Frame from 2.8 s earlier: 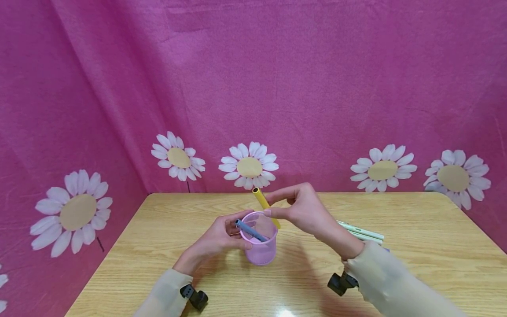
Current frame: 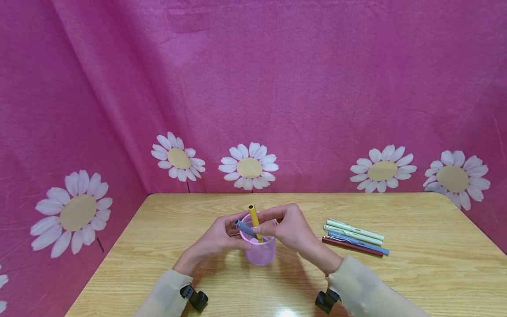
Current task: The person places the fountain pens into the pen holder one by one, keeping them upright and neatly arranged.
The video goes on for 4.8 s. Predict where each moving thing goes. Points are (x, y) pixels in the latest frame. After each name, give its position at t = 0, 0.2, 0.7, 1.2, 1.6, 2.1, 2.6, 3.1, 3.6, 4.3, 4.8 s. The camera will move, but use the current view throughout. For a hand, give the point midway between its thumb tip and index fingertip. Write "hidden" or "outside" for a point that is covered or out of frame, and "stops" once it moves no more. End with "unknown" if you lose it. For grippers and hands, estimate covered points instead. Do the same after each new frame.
yellow fountain pen: (257, 225) (257, 225) (250, 231) stops
right hand: (257, 221) (256, 222) (257, 225) (269, 222) (283, 224) (300, 228) (320, 234) (335, 239) (342, 242) (347, 241) (347, 242)

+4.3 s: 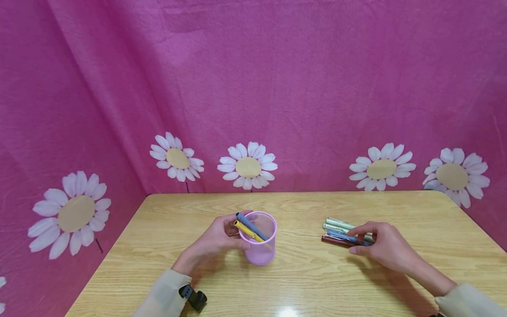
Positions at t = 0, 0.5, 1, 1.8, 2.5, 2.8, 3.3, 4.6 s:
dark red fountain pen: (349, 245) (349, 245) (349, 245) (352, 247) (347, 251) (344, 251) (343, 252) (335, 258)
right hand: (346, 240) (347, 241) (344, 241) (343, 245) (340, 247) (336, 249) (334, 251) (324, 257)

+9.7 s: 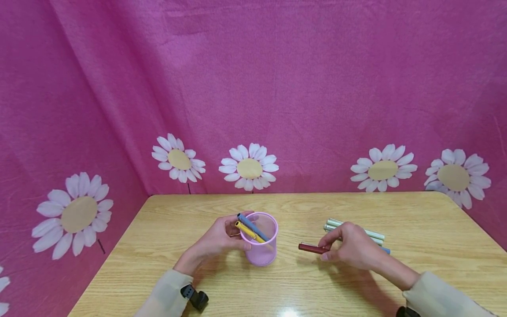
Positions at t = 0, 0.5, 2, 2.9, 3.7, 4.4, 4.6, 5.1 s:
dark red fountain pen: (326, 252) (324, 247) (322, 234) (302, 226) (292, 213) (274, 205) (270, 203) (263, 206)
right hand: (319, 250) (319, 246) (315, 231) (298, 221) (291, 210) (275, 201) (271, 200) (264, 202)

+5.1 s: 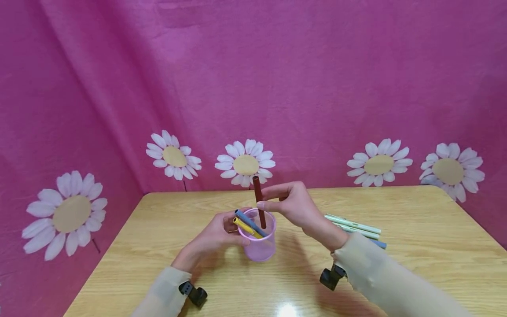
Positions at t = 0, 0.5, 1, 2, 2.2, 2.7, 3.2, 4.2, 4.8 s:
dark red fountain pen: (260, 203) (259, 206) (261, 210) (261, 215) (260, 217) (252, 228) stops
right hand: (261, 199) (259, 201) (262, 204) (261, 211) (261, 212) (276, 212) (310, 218) (343, 234) (348, 238)

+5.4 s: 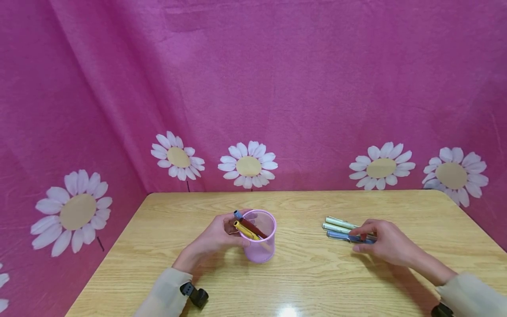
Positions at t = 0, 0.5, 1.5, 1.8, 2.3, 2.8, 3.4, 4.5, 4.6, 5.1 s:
blue fountain pen: (357, 240) (357, 240) (353, 248) (352, 249) (348, 251) (343, 253) (340, 253) (337, 248) (337, 247) (335, 244)
right hand: (349, 239) (348, 240) (343, 248) (342, 250) (339, 252) (333, 252) (329, 253) (327, 247) (328, 246) (326, 242)

